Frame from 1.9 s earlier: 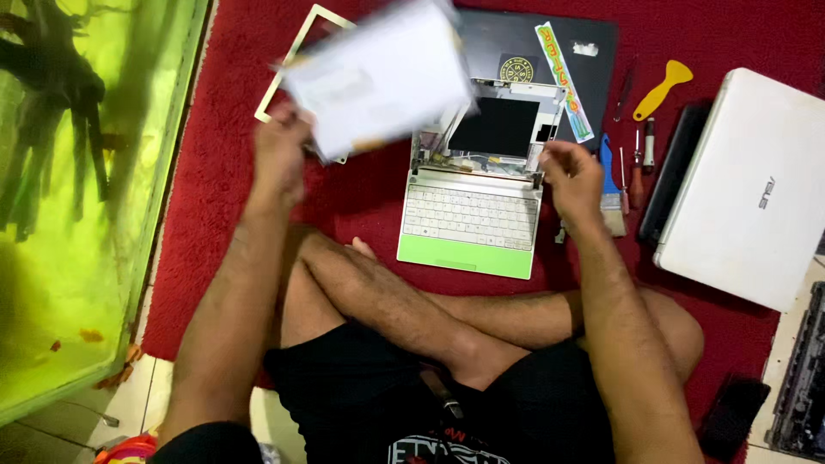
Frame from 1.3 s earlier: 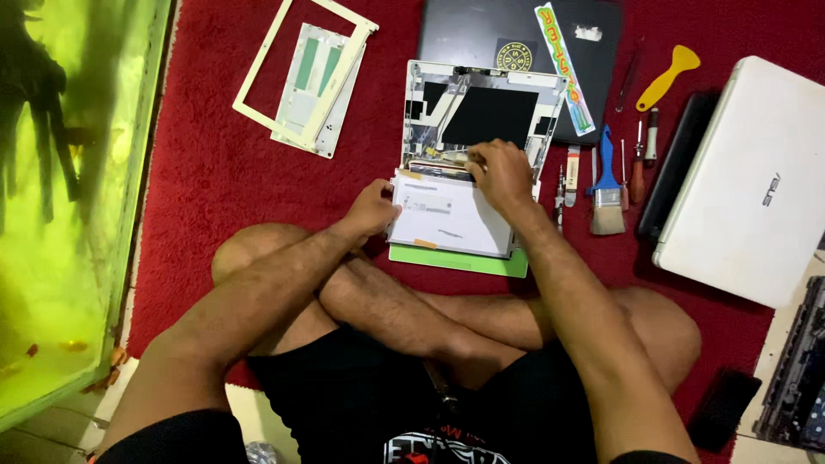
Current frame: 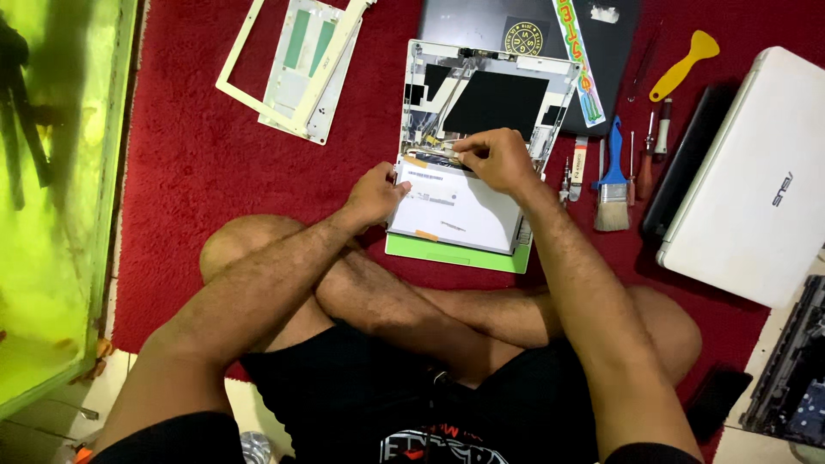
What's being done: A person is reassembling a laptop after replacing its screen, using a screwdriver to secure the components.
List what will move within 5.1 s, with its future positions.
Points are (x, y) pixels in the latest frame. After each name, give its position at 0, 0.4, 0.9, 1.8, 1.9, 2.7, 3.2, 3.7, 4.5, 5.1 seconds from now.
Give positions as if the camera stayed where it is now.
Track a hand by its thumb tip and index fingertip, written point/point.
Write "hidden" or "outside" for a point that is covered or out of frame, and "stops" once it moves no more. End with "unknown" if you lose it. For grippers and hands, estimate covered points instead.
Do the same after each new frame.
right hand: (464, 156)/(453, 147) (464, 157)/(455, 148) (465, 158)/(455, 149) (464, 155)/(457, 149) (465, 157)/(458, 149) (464, 169)/(458, 151) (463, 162)/(460, 153) (460, 165)/(457, 163) (462, 173)/(465, 174) (460, 176)/(466, 187)

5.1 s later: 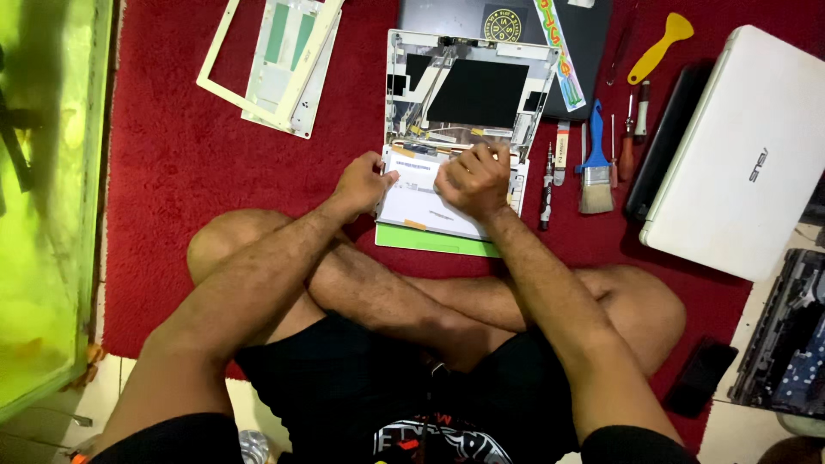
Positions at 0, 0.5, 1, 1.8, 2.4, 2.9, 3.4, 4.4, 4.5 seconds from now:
laptop LCD screen panel: (436, 192) (447, 179) (454, 94) (456, 92) (468, 91) stops
white and green netbook: (454, 142) (454, 142) (454, 142) (454, 142) (454, 142) (456, 157) stops
left hand: (398, 175)/(389, 173) (398, 155)/(390, 151) (383, 126)/(376, 107) (395, 130)/(392, 122) (396, 127)/(392, 120) (394, 124)/(395, 112) (394, 123)/(394, 111) (389, 118)/(391, 110) (381, 109)/(387, 102)
right hand: (446, 163)/(452, 173) (462, 196)/(447, 191) (482, 81)/(467, 47) (467, 88)/(463, 39) (524, 86)/(543, 51) (528, 141)/(546, 103) (526, 139)/(544, 101) (555, 112)/(569, 88) (558, 132)/(563, 118)

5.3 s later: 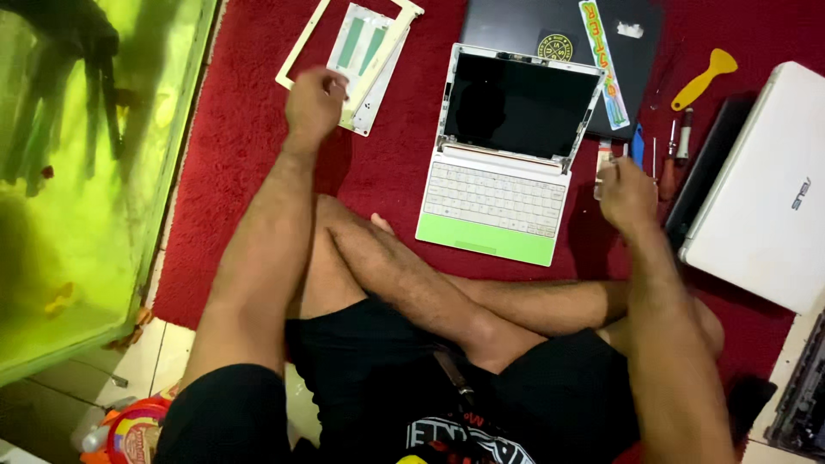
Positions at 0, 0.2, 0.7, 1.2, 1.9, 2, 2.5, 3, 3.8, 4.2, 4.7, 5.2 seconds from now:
black and silver precision screwdriver: (611, 170) (626, 183) (603, 177) (619, 178) (589, 181) (572, 192) (562, 170) (563, 170) (609, 158) (604, 156) (595, 150) (589, 145)
left hand: (336, 85)/(347, 84) (356, 104)/(360, 99) (363, 108)/(357, 106) (362, 106)/(355, 103) (508, 153)/(506, 157) (504, 159)/(504, 159) (504, 162)/(507, 161) (506, 166)/(509, 167) (452, 124)/(420, 104) (457, 128)/(433, 106) (460, 129)/(438, 107) (460, 129)/(440, 107)
right hand: (607, 165)/(606, 179) (610, 176)/(606, 194) (582, 173)/(583, 172) (594, 177)/(600, 167) (579, 202)/(593, 176) (566, 201)/(578, 187) (556, 178)/(569, 171) (556, 182)/(566, 173) (609, 170)/(613, 165) (603, 168)/(607, 164) (597, 167)/(593, 159) (593, 148)/(605, 134)

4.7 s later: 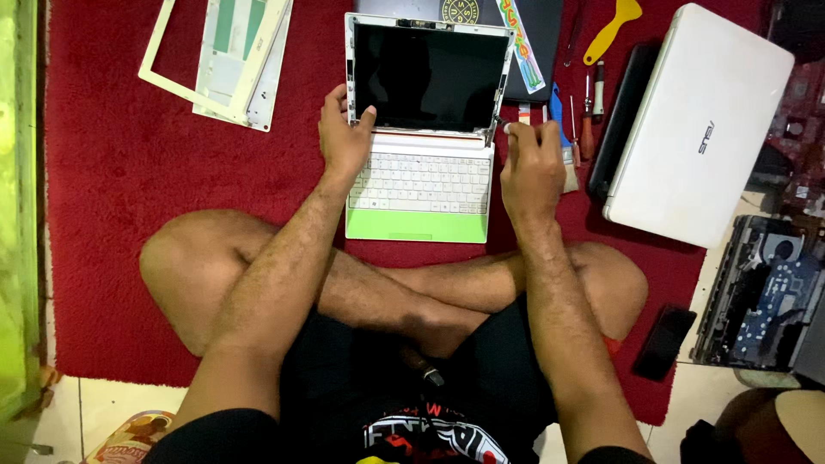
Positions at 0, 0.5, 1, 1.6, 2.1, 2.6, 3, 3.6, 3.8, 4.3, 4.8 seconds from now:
black and silver precision screwdriver: (509, 129) (505, 125) (521, 132) (527, 134) (523, 136) (524, 132) (525, 129) (521, 130) (518, 127) (442, 124) (435, 120)
left hand: (373, 111)/(344, 88) (373, 110)/(347, 87) (329, 75)/(327, 66) (259, 99)/(261, 96) (263, 90)/(248, 91) (270, 40)/(272, 55) (303, 64)/(312, 63) (348, 89)/(355, 103) (363, 101)/(366, 106) (393, 119)/(393, 111) (388, 111)/(386, 105)
right hand: (517, 140)/(511, 133) (510, 122)/(519, 106) (509, 120)/(523, 107) (520, 135)/(564, 84) (507, 122)/(533, 92) (510, 129)/(540, 87) (515, 118)/(536, 96) (512, 131)/(529, 104) (507, 133)/(527, 105) (453, 125)/(461, 116) (446, 119)/(451, 112)

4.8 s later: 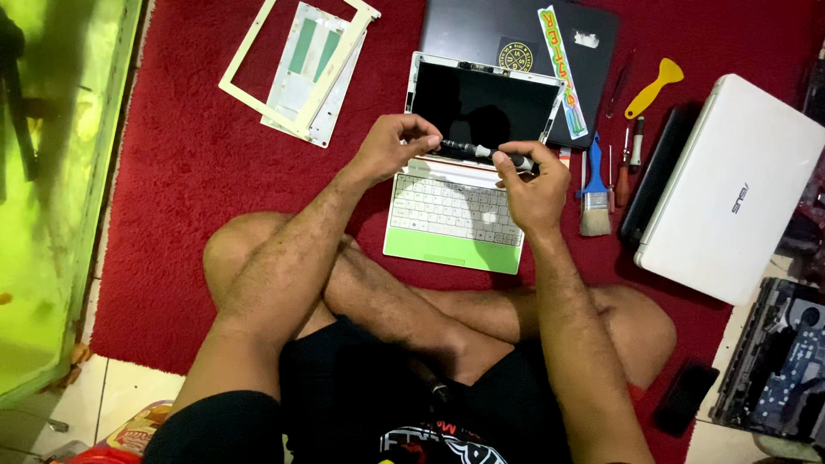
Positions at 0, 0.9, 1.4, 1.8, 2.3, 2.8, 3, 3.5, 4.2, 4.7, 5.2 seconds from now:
black and silver precision screwdriver: (487, 153) (483, 154) (447, 142) (417, 142) (411, 142) (402, 143) (398, 142) (397, 141) (395, 141) (419, 141) (465, 156)
left hand: (442, 140)/(441, 134) (440, 143)/(439, 136) (404, 143)/(400, 130) (399, 142)/(402, 141) (398, 141)/(401, 140) (399, 143)/(402, 140) (404, 145)/(404, 140) (398, 138)/(407, 138) (396, 140)/(407, 138) (414, 139)/(416, 135) (430, 152)/(438, 141)
right hand: (498, 153)/(503, 147) (492, 154)/(498, 145) (457, 150)/(458, 144) (424, 150)/(425, 147) (418, 148)/(420, 148) (410, 142)/(411, 144) (404, 139)/(404, 137) (393, 141)/(398, 147) (398, 145)/(385, 119) (417, 147)/(427, 141) (470, 161)/(481, 157)

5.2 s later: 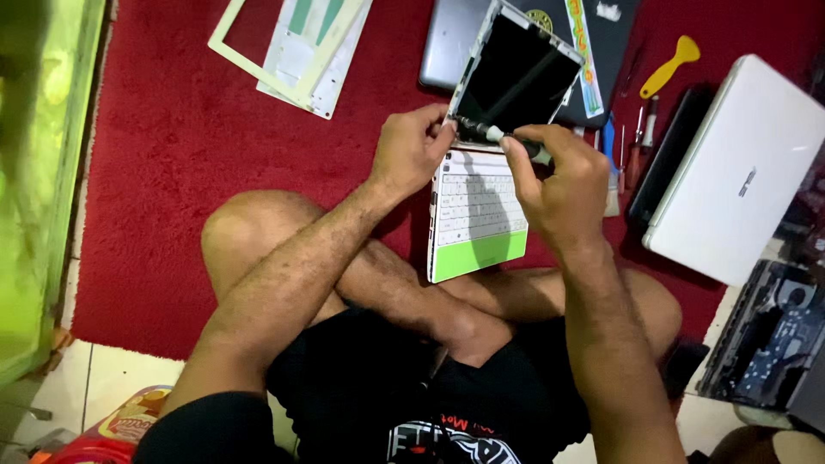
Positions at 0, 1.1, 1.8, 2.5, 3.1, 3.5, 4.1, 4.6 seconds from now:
black and silver precision screwdriver: (499, 135) (501, 135) (500, 138) (491, 133) (480, 132) (470, 128) (461, 122) (457, 117)
left hand: (452, 130)/(460, 118) (455, 129)/(464, 118) (452, 125)/(461, 115) (447, 122)/(456, 117) (443, 120)/(451, 112) (438, 117)/(447, 103) (431, 116)/(439, 100) (428, 115)/(436, 102)
right hand: (504, 140)/(515, 137) (510, 148)/(512, 134) (511, 136)/(528, 113) (495, 141)/(515, 97) (483, 134)/(494, 115) (470, 137)/(477, 127) (463, 134)/(468, 128) (460, 125)/(465, 124)

